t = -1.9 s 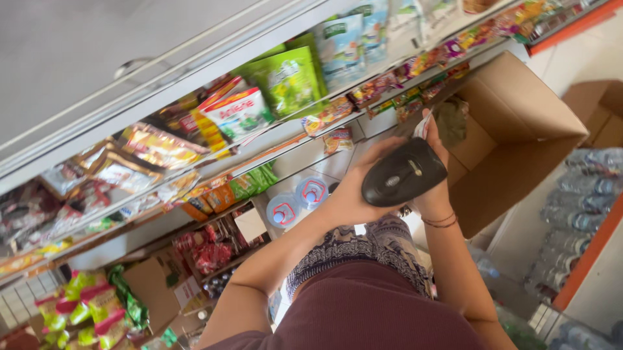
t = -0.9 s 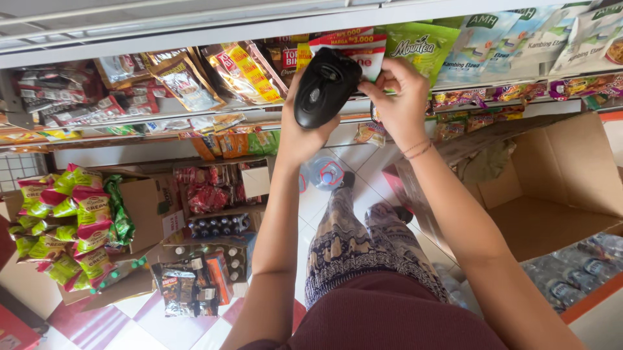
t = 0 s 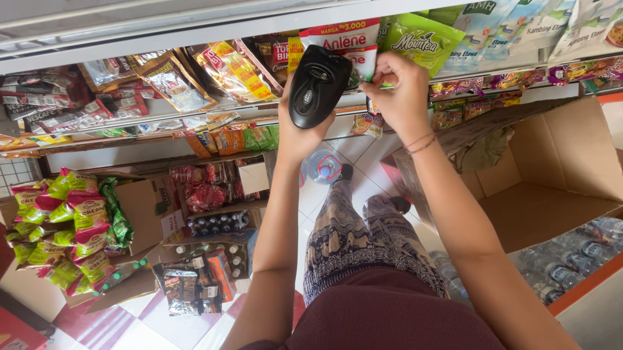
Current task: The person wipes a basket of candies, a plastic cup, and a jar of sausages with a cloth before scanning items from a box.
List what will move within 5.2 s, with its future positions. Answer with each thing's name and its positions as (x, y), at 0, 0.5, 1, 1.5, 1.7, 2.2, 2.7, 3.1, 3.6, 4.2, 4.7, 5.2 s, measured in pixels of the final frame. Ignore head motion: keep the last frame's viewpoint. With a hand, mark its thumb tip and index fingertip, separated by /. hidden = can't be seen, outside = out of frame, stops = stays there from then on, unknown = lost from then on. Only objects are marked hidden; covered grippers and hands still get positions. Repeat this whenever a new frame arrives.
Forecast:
black barcode scanner: (318, 87) (324, 86) (312, 120) (468, 177) (519, 188) (467, 159) (439, 152) (450, 154) (541, 193) outside outside (601, 317)
white and green Anlene sachet: (356, 64) (361, 70) (330, 68) stops
white and green Anlene sachet: hidden hidden hidden (452, 181) (452, 181) (452, 181) (452, 181) (456, 181) (564, 196) outside outside outside
left hand: (331, 108)/(321, 74) (334, 107)/(327, 75) (338, 129)/(299, 99) (462, 192)/(468, 174) (508, 203)/(512, 186) (473, 172)/(462, 167) (444, 162)/(429, 145) (452, 169)/(446, 165) (543, 214)/(537, 204) outside outside (585, 346)/(603, 321)
right hand: (363, 83)/(370, 72) (366, 84)/(370, 77) (373, 85)/(396, 68) (472, 205)/(478, 198) (483, 220)/(485, 217) (483, 182)/(481, 180) (457, 175)/(453, 175) (454, 177)/(448, 177) (590, 203)/(580, 191) outside outside (600, 349)/outside

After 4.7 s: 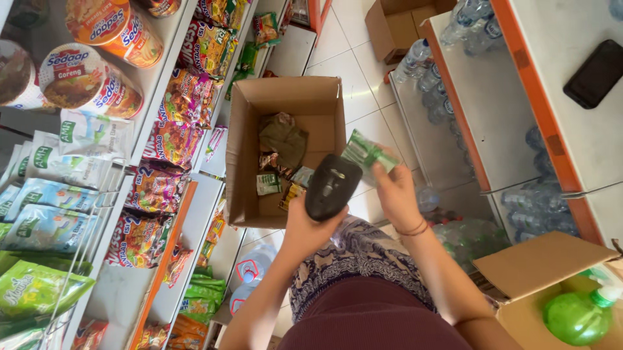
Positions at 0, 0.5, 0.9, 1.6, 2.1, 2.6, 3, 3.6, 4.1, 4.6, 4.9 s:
black barcode scanner: (332, 187) (294, 246) outside outside outside (15, 345) (19, 345) outside (207, 293) (245, 193) (280, 168)
white and green Anlene sachet: (369, 156) (340, 221) (273, 299) (100, 309) (29, 279) (44, 284) (51, 276) (17, 305) stops
left hand: (344, 211)/(335, 199) (311, 274)/(306, 239) outside/(252, 343) outside (38, 341)/outside (43, 335)/(10, 342) (48, 334)/(19, 341) outside (218, 309)/(211, 295) (258, 208)/(251, 202) (284, 182)/(281, 178)
right hand: (377, 162)/(370, 148) (341, 247)/(330, 256) (282, 316)/(270, 293) (115, 324)/(93, 307) (43, 281)/(33, 268) (65, 282)/(47, 273) (76, 274)/(69, 260) (97, 290)/(75, 271) (257, 280)/(257, 262) (301, 211)/(302, 197) (306, 186)/(306, 181)

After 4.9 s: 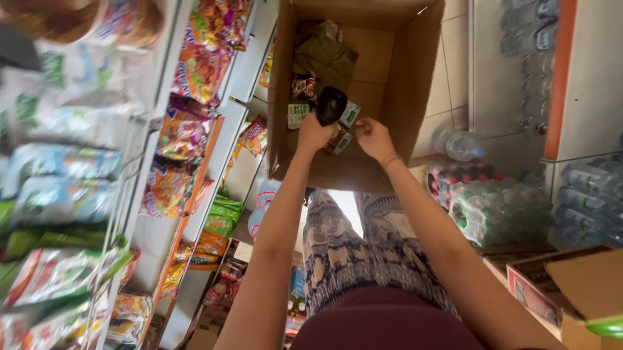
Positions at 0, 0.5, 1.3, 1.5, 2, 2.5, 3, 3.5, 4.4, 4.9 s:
black barcode scanner: (330, 105) (335, 115) (345, 113) (349, 149) (296, 257) outside outside outside outside outside
brown and yellow Torabika coffee sachet: (335, 139) (336, 133) (338, 121) (339, 117) (279, 185) (261, 302) outside outside (61, 349) (49, 340)
left hand: (334, 125)/(329, 117) (346, 121)/(335, 102) (344, 131)/(340, 116) (345, 171)/(346, 145) (312, 277)/(296, 261) outside outside outside outside outside
right hand: (358, 131)/(357, 123) (352, 134)/(349, 133) (368, 117)/(356, 126) (372, 104)/(350, 117) (292, 193)/(275, 179) (269, 297)/(262, 292) outside outside (73, 342)/(66, 338) (61, 333)/(66, 329)

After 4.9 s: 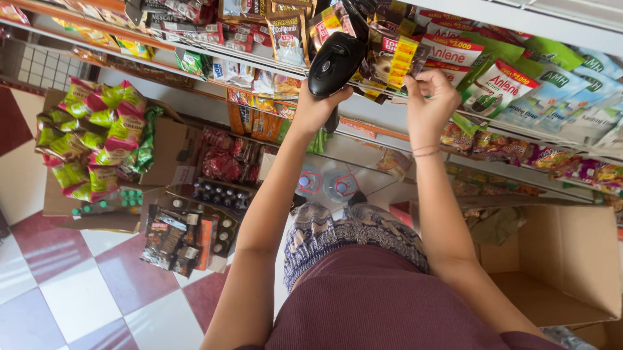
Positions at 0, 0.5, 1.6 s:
black barcode scanner: (335, 64) (333, 69) (376, 192)
brown and yellow Torabika coffee sachet: (394, 61) (395, 63) (383, 56)
left hand: (351, 92)/(346, 80) (344, 95)/(334, 64) (372, 212)/(377, 195)
right hand: (407, 75)/(417, 82) (398, 82)/(410, 80) (394, 203)/(413, 193)

